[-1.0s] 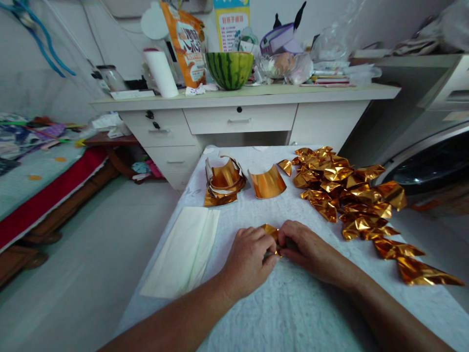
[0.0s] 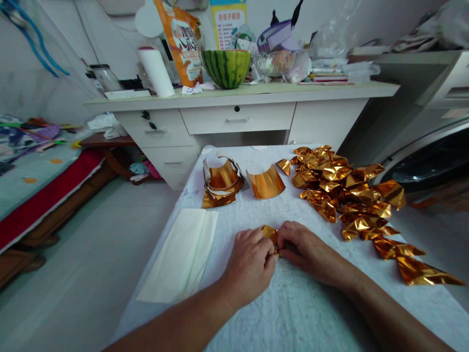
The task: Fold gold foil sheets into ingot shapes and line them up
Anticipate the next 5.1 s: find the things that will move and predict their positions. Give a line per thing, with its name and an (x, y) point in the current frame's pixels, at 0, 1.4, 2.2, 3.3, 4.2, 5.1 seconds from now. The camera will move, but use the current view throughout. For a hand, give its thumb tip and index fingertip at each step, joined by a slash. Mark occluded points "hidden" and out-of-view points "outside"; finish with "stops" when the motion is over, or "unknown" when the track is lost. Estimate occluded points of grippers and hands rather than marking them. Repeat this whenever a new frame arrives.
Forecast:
left hand: (273, 256)/(272, 259) (270, 256)/(276, 253) (271, 256)/(275, 254) (270, 257)/(275, 253) (251, 240)/(257, 241) (254, 243)/(263, 242)

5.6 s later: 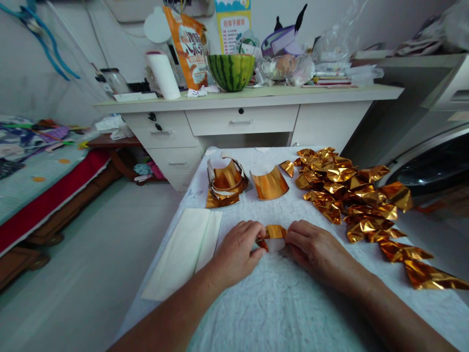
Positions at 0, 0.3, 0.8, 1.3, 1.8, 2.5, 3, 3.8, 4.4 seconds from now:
left hand: (258, 248)/(265, 242) (262, 246)/(267, 245) (262, 243)/(265, 249) (257, 242)/(263, 247) (260, 242)/(262, 251) (260, 246)/(262, 252) (266, 248)/(265, 252) (261, 244)/(258, 249) (259, 246)/(256, 251)
right hand: (289, 245)/(290, 252) (292, 243)/(292, 250) (296, 247)/(290, 244) (292, 239)/(293, 241) (286, 238)/(286, 246) (284, 240)/(283, 249) (280, 245)/(274, 248) (280, 243)/(273, 247) (277, 245)/(268, 249)

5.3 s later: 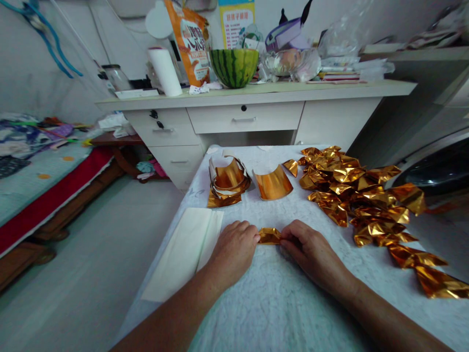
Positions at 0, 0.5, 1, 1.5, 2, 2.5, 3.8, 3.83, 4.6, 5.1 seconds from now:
small folded gold foil sheet: (269, 237) (270, 237) (270, 236) (269, 237) (274, 231) (278, 233) (280, 235) (280, 235) (274, 237) (277, 238)
left hand: (256, 236)/(255, 245) (260, 238)/(255, 244) (257, 238)/(254, 242) (255, 238)/(255, 239) (261, 234)/(258, 238) (267, 235)/(267, 238) (269, 239)/(266, 252) (269, 239)/(265, 253) (260, 242)/(257, 257) (263, 245)/(279, 238)
right hand: (285, 241)/(284, 244) (284, 238)/(282, 239) (283, 237)/(280, 240) (285, 237)/(281, 240) (284, 240)/(282, 235) (288, 233)/(291, 241) (283, 241)/(284, 250) (283, 240)/(283, 248) (291, 233)/(280, 230) (291, 235)/(285, 238)

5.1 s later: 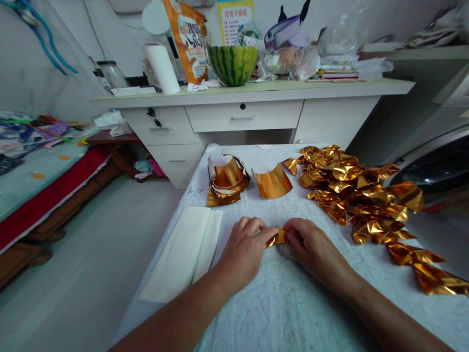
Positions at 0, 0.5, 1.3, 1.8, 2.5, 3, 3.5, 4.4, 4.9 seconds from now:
small folded gold foil sheet: (276, 237) (279, 236) (275, 235) (268, 238) (267, 239) (266, 238) (266, 237) (272, 237) (274, 237)
left hand: (262, 243)/(278, 237) (260, 249)/(285, 243) (262, 246)/(281, 242) (259, 247)/(257, 244) (258, 244)/(256, 247) (256, 243)/(255, 248) (262, 246)/(257, 248) (255, 242)/(258, 243) (252, 243)/(258, 244)
right hand: (290, 234)/(284, 236) (298, 227)/(295, 233) (287, 237)/(282, 239) (278, 242)/(277, 242) (277, 241)/(276, 242) (270, 240)/(275, 240) (271, 239)/(274, 240) (291, 234)/(286, 228) (300, 233)/(290, 230)

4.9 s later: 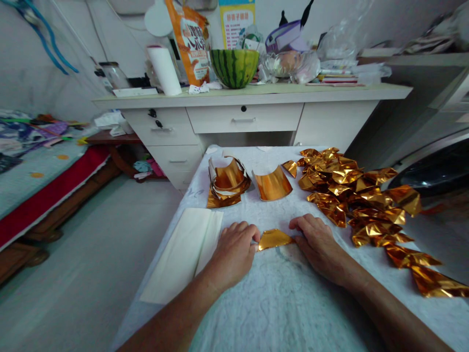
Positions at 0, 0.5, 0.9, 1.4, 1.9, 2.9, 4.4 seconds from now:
small folded gold foil sheet: (274, 239) (272, 236) (273, 234) (274, 237) (278, 237) (282, 240) (283, 249)
left hand: (252, 245)/(258, 246) (259, 247)/(262, 241) (260, 242)/(266, 239) (260, 237)/(266, 231) (262, 242)/(271, 235) (270, 242)/(268, 232) (271, 253)/(266, 247)
right hand: (299, 235)/(290, 232) (288, 240)/(283, 237) (290, 240)/(284, 234) (291, 234)/(287, 235) (293, 230)/(291, 228) (300, 238)/(298, 235) (303, 250)/(298, 249)

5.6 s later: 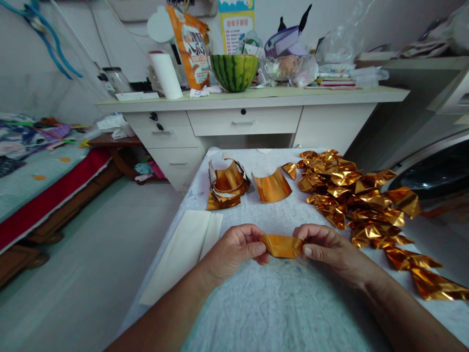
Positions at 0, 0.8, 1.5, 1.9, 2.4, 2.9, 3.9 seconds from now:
small folded gold foil sheet: (282, 246) (282, 256) (281, 252) (280, 243) (278, 242) (275, 244) (274, 246)
left hand: (269, 247)/(266, 246) (271, 261)/(265, 255) (270, 258)/(263, 250) (262, 251)/(273, 256) (267, 244)/(270, 241) (260, 239)/(267, 244) (260, 240)/(266, 244)
right hand: (303, 249)/(301, 251) (300, 257)/(298, 257) (297, 249)/(293, 245) (290, 235)/(292, 242) (288, 236)/(289, 242) (287, 240)/(286, 247) (284, 244)/(283, 249)

